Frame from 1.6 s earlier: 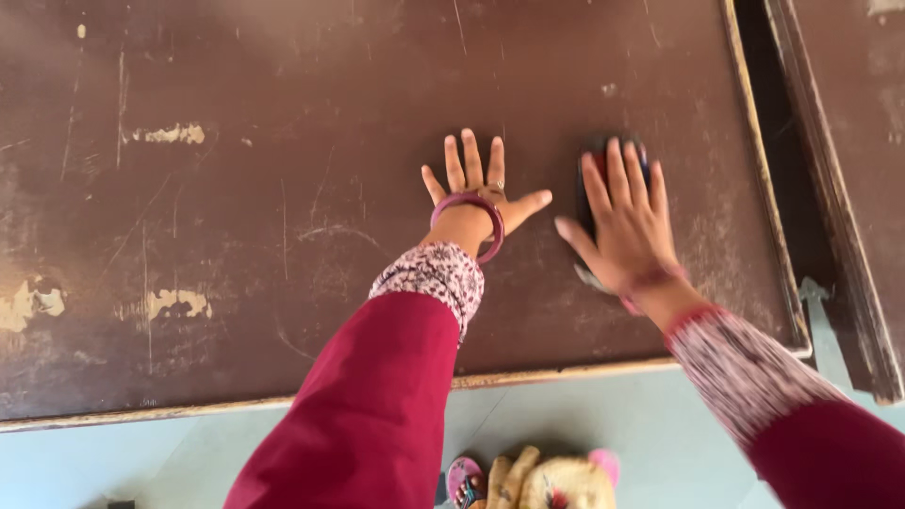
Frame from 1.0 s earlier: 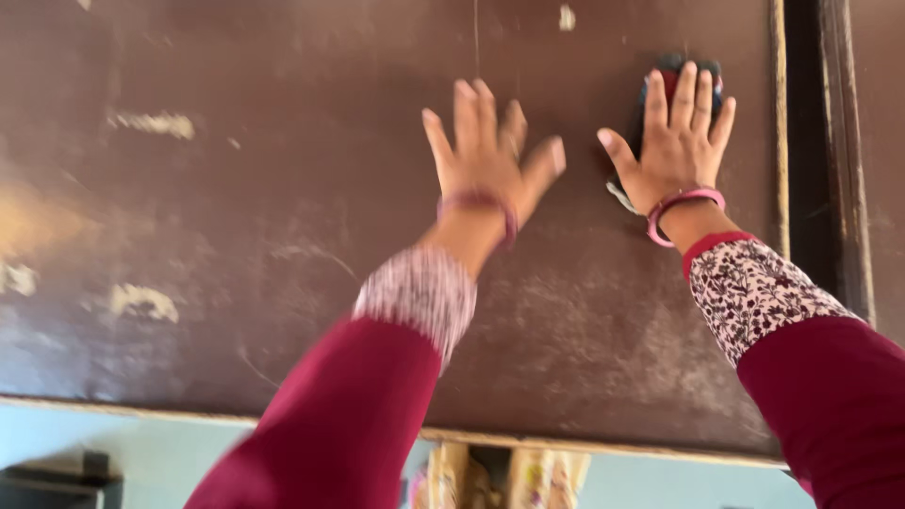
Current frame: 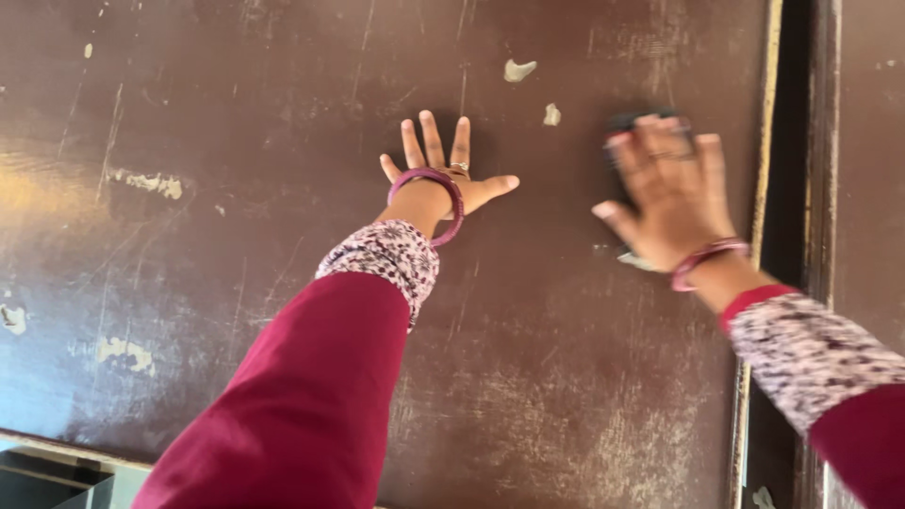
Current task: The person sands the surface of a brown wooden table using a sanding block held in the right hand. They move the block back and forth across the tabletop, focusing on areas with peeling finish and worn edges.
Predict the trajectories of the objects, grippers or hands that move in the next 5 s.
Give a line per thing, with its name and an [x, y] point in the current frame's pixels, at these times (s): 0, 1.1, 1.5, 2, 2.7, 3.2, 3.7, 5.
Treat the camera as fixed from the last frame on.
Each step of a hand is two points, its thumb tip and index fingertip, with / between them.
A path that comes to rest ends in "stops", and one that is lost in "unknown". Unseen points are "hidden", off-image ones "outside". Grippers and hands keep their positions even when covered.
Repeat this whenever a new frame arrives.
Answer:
black and red sanding block: [658, 170] [663, 286] [883, 490] outside outside outside outside outside
brown wooden table with large peeling patches: [865, 170] [865, 170] [865, 170] outside [836, 321] [842, 339] outside outside
left hand: [511, 185]/[459, 122] [525, 196]/[462, 130] [792, 457]/[835, 381] outside outside outside outside outside
right hand: [599, 206]/[623, 135] [617, 288]/[657, 241] [894, 494]/outside outside outside outside outside outside

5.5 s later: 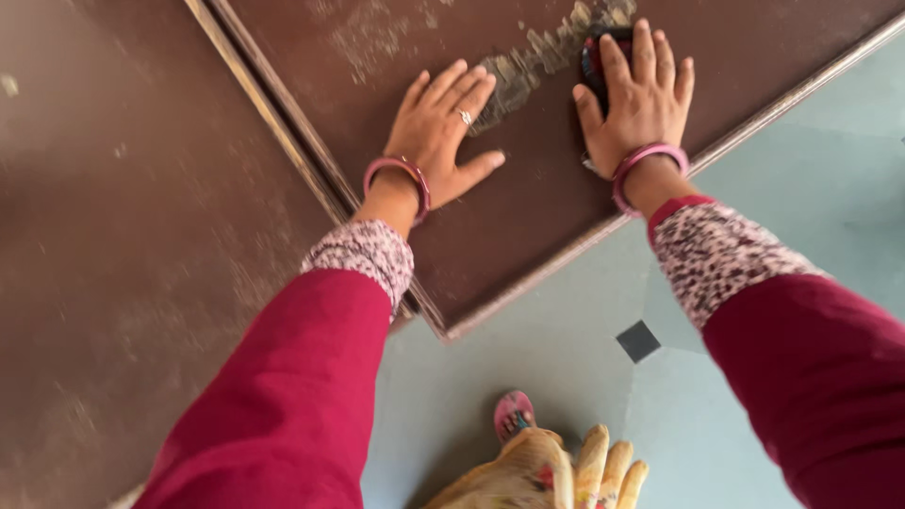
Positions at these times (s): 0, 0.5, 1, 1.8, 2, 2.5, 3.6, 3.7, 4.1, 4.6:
black and red sanding block: [612, 78] [645, 98] [629, 112] [600, 106] [552, 148] outside outside outside outside outside
left hand: [496, 150]/[488, 68] [493, 137]/[465, 86] [562, 178]/[487, 147] [554, 177]/[481, 137] [535, 168]/[477, 130] [548, 182]/[478, 144] [681, 52]/[603, 46] outside outside outside
right hand: [579, 87]/[610, 31] [608, 122]/[635, 67] [617, 128]/[633, 92] [564, 144]/[578, 78] [544, 168]/[529, 121] [727, 8]/outside outside outside outside outside

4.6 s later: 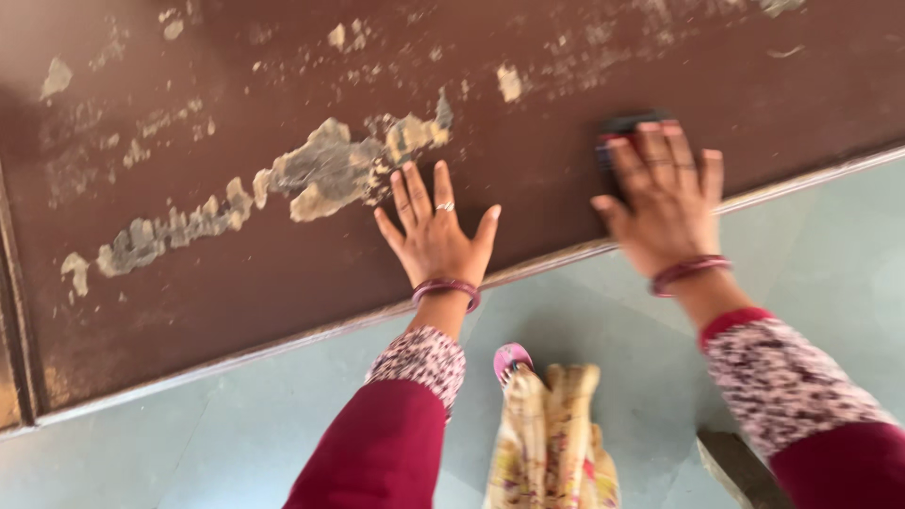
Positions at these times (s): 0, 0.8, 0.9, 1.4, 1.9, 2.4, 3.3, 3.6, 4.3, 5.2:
black and red sanding block: [641, 163] [894, 36] [900, 12] outside outside outside outside outside outside outside
left hand: [494, 210]/[436, 161] [681, 114]/[645, 48] [682, 114]/[647, 47] [680, 107]/[640, 43] outside outside outside outside outside outside
right hand: [600, 195]/[622, 136] [814, 66]/[875, 5] [814, 46]/outside [867, 88]/outside outside outside outside outside outside outside

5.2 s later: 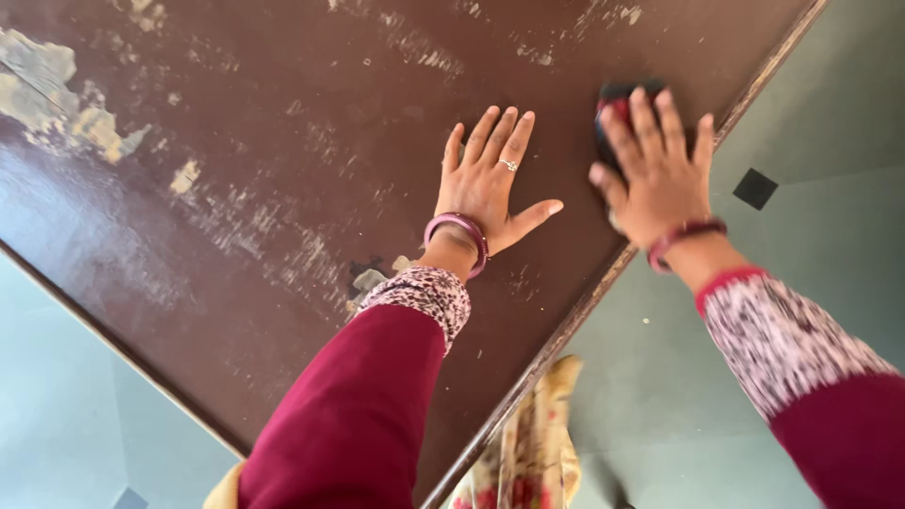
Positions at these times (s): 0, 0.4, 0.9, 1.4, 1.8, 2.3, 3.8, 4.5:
black and red sanding block: [636, 134] [541, 125] [693, 46] [734, 19] outside [696, 39] outside outside
left hand: [557, 203]/[524, 110] [560, 208]/[518, 102] [546, 191]/[505, 102] [647, 12]/outside [653, 8]/outside [649, 13]/outside outside outside
right hand: [594, 169]/[607, 108] [515, 175]/[519, 116] [627, 81]/[656, 18] [687, 61]/outside [702, 4]/outside [667, 73]/[679, 4] outside outside

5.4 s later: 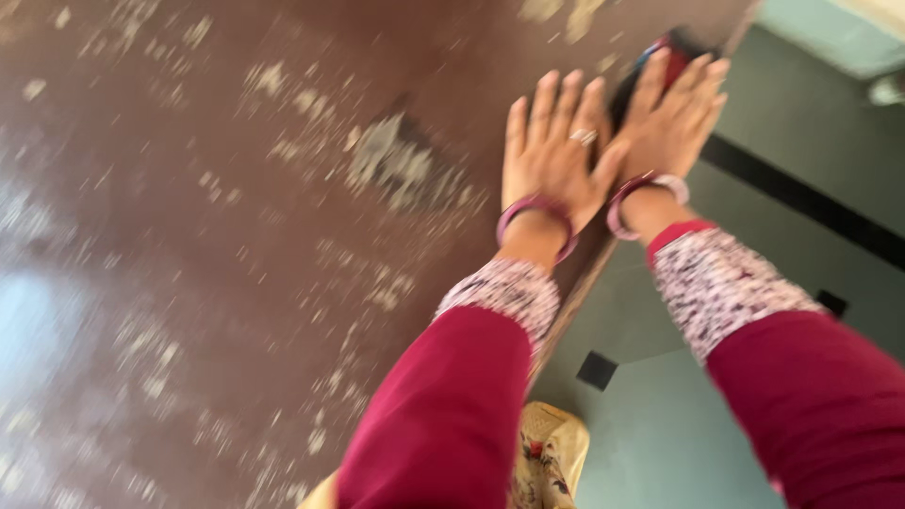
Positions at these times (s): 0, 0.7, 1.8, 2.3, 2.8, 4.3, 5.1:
black and red sanding block: [665, 82] [629, 42] outside outside outside outside outside
left hand: [627, 142]/[593, 76] [614, 137]/[565, 61] outside outside outside outside outside
right hand: [605, 99]/[669, 41] [581, 93]/[612, 15] outside outside outside outside outside

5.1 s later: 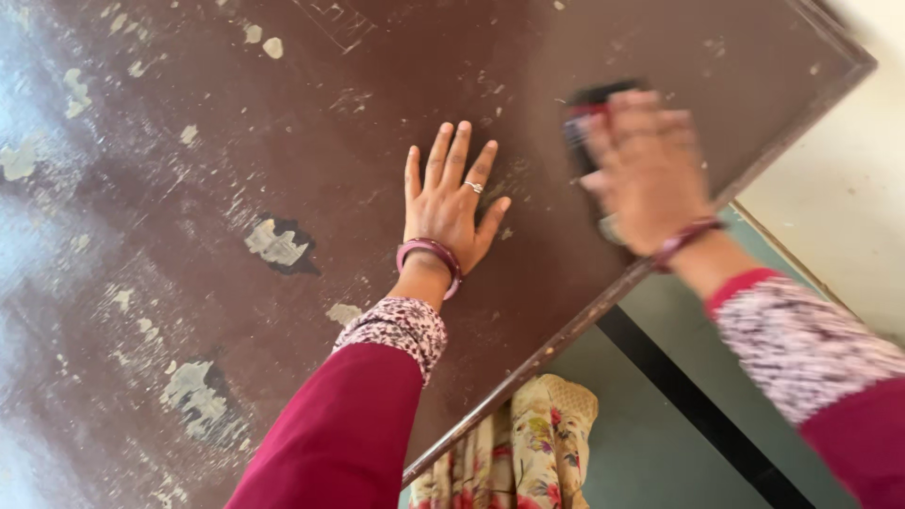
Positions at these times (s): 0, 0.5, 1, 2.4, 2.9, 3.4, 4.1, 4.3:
black and red sanding block: [615, 141] [647, 35] [624, 29] outside outside [215, 137] [150, 222] [165, 244]
left hand: [509, 199]/[494, 138] [515, 210]/[495, 146] [433, 77]/[384, 21] [409, 68]/[344, 1] [245, 119]/[173, 99] [184, 217]/[117, 208] [129, 237]/[75, 233] [161, 301]/[102, 295]
right hand: [599, 177]/[608, 112] [593, 60]/outside [577, 62]/outside [373, 22]/outside outside [238, 174]/[192, 132] [175, 253]/[128, 222] [189, 281]/[143, 246]

